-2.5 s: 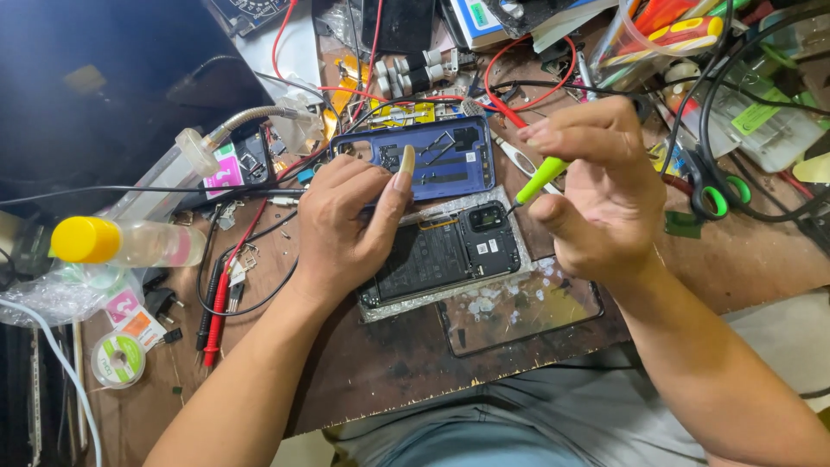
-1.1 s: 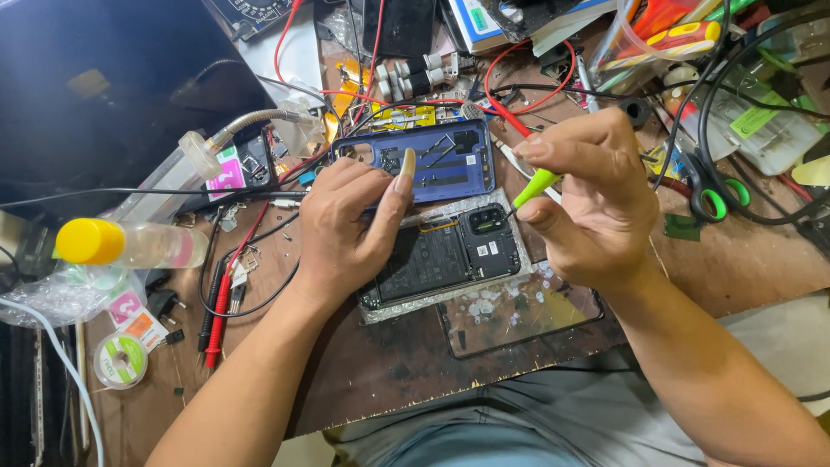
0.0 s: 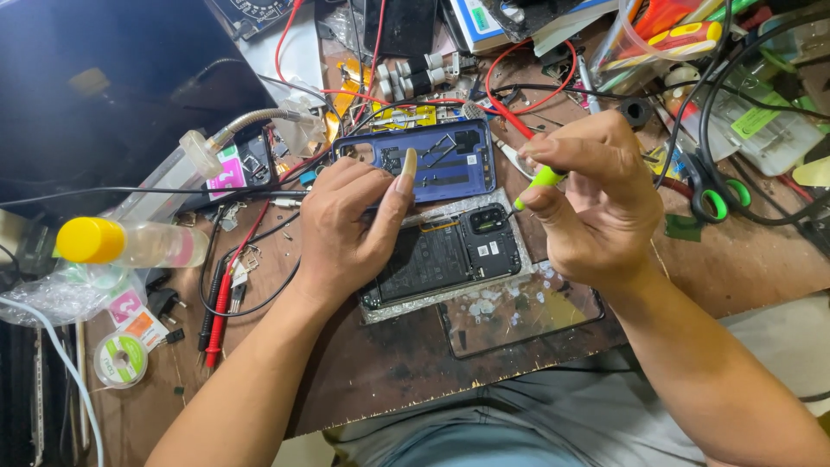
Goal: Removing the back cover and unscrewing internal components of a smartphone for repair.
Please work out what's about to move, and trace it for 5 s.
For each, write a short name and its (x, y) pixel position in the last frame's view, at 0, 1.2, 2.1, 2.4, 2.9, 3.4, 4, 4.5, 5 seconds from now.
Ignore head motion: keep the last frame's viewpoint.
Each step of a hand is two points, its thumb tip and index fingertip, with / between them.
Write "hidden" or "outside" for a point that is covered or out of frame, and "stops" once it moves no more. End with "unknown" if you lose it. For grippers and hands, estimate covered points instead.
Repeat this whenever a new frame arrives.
lime green precision screwdriver: (539, 183) (539, 180) (543, 182) (542, 182) (566, 166) (538, 150) (527, 158) (548, 189) (540, 195)
left hand: (405, 178)/(394, 211) (404, 179)/(396, 211) (405, 179)/(397, 210) (406, 178)/(394, 212) (407, 179)/(394, 212) (419, 200)/(443, 181) (420, 197)/(439, 177) (407, 189)/(432, 188) (416, 185)/(423, 190)
right hand: (530, 187)/(544, 154) (564, 170)/(549, 136) (549, 181)/(555, 148) (540, 180)/(553, 146) (569, 149)/(607, 101) (534, 145)/(593, 125) (522, 158)/(574, 135) (548, 172)/(601, 140) (533, 181)/(580, 152)

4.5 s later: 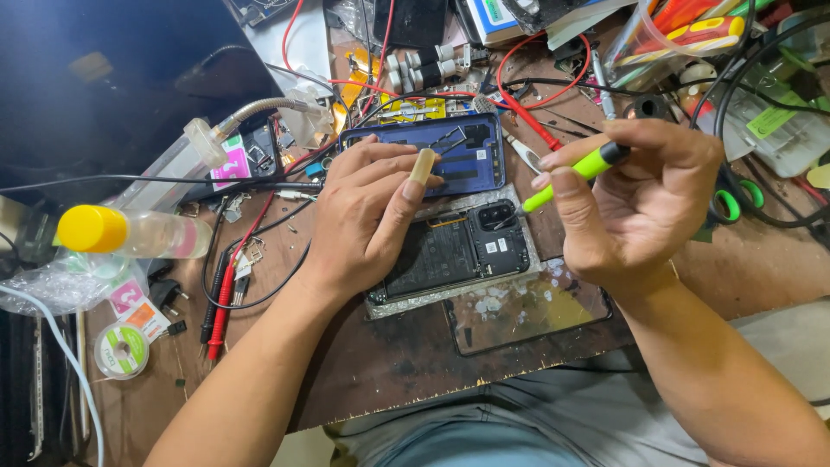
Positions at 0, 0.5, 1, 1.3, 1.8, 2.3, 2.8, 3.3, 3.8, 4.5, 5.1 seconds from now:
lime green precision screwdriver: (562, 185) (552, 191) (536, 211) (534, 205) (530, 196) (530, 206) (536, 196) (529, 204) (530, 200) (529, 202) (529, 208)
left hand: (416, 183)/(441, 182) (425, 179)/(431, 185) (429, 179)/(433, 185) stops
right hand: (561, 168)/(619, 136) (545, 177)/(595, 148) (526, 214)/(573, 196) (534, 225)/(571, 182) (560, 187)/(538, 152) (538, 210)/(542, 183) (572, 185)/(556, 142) (535, 227)/(542, 177) (539, 194)/(543, 163) (545, 198)/(539, 163) (541, 213)/(542, 180)

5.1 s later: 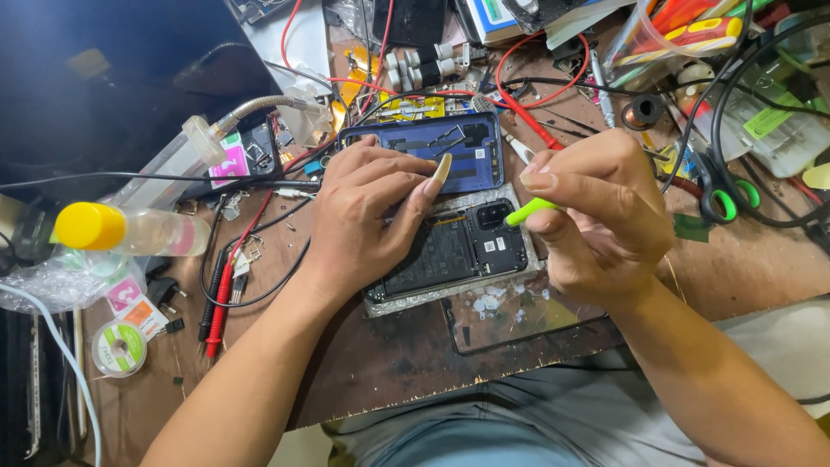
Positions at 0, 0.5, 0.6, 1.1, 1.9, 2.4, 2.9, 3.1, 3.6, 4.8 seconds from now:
lime green precision screwdriver: (529, 209) (532, 202) (532, 205) (532, 204) (535, 196) (556, 143) (527, 153) (530, 152) (541, 202) (501, 221)
left hand: (433, 182)/(439, 188) (436, 182)/(440, 187) (436, 182)/(440, 187) (436, 182)/(442, 185) (436, 182)/(442, 185) (426, 194)/(444, 183) (439, 205)/(461, 182) (434, 194)/(450, 172) (423, 184)/(442, 186) (430, 183)/(440, 179)
right hand: (542, 214)/(542, 181) (564, 198)/(546, 153) (544, 217)/(541, 167) (541, 198)/(546, 167) (551, 184)/(557, 140) (591, 134)/(625, 111) (543, 151)/(577, 130) (550, 149)/(586, 132) (563, 185)/(581, 160) (492, 251)/(492, 203)

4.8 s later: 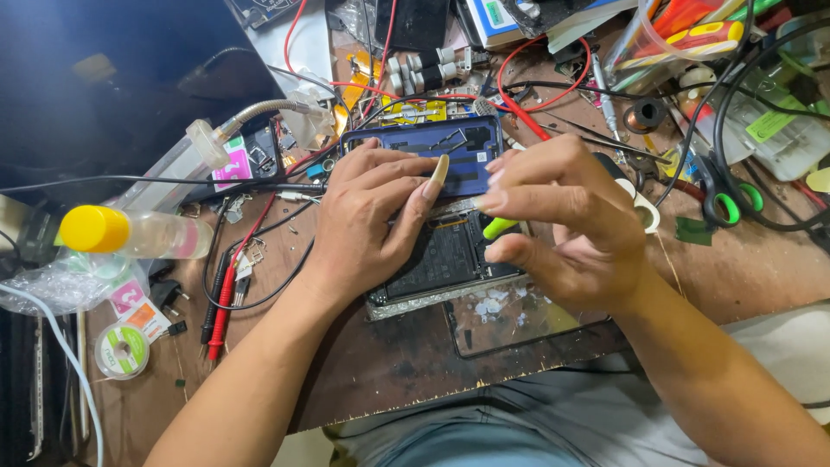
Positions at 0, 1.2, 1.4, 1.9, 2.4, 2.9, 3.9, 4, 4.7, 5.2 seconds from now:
lime green precision screwdriver: (503, 223) (505, 214) (517, 203) (509, 226) (513, 221) (510, 213) (511, 221) (511, 220) (513, 216) (512, 225)
right hand: (494, 253)/(494, 205) (494, 225)/(499, 191) (496, 217)/(524, 169) (471, 255)/(511, 203) (510, 246)/(521, 198) (531, 209)/(515, 173) (534, 219)/(513, 192) (538, 221)/(513, 187) (538, 215)/(521, 174) (515, 255)/(511, 200)

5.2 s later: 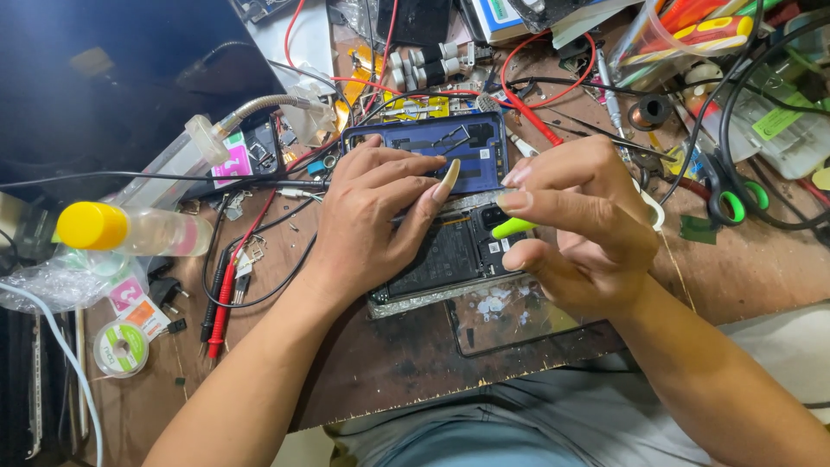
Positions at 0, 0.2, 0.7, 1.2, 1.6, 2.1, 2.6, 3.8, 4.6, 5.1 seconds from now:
lime green precision screwdriver: (515, 226) (514, 215) (515, 222) (517, 220) (515, 216) (516, 219) (521, 206) (532, 195) (544, 188) (563, 141)
right hand: (518, 256)/(515, 200) (541, 215)/(516, 177) (521, 251)/(521, 196) (535, 223)/(522, 188) (538, 215)/(520, 175) (508, 238)/(524, 189) (504, 215)/(532, 158) (516, 195)/(554, 147) (531, 185)/(578, 136) (559, 129)/(624, 117)

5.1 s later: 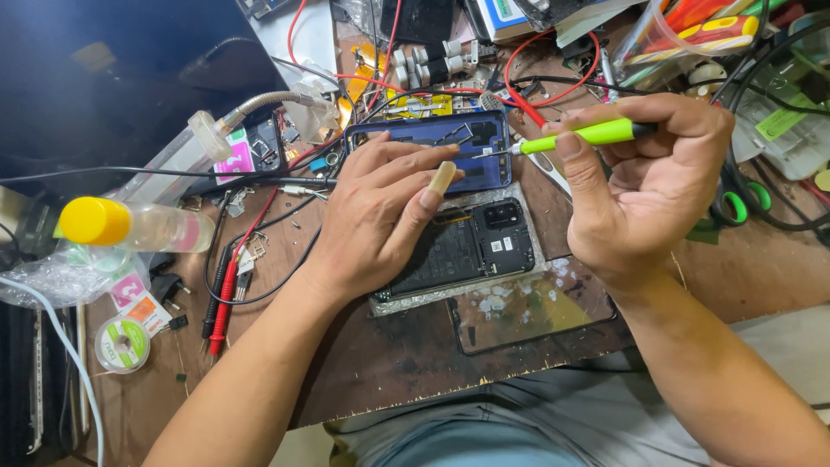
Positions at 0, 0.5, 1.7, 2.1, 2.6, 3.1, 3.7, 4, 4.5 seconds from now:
lime green precision screwdriver: (568, 139) (549, 149) (595, 223) (592, 226) (588, 226) (578, 235) (568, 236) (563, 224) (569, 235)
left hand: (434, 190)/(459, 178) (442, 193)/(466, 166) (440, 175)/(440, 184) stops
right hand: (564, 126)/(630, 115) (540, 143)/(607, 124) (588, 212)/(646, 184) (583, 219)/(639, 191) (576, 219)/(633, 184) (562, 250)/(616, 214) (587, 252)/(586, 223) (585, 219)/(569, 203) (591, 252)/(587, 237)

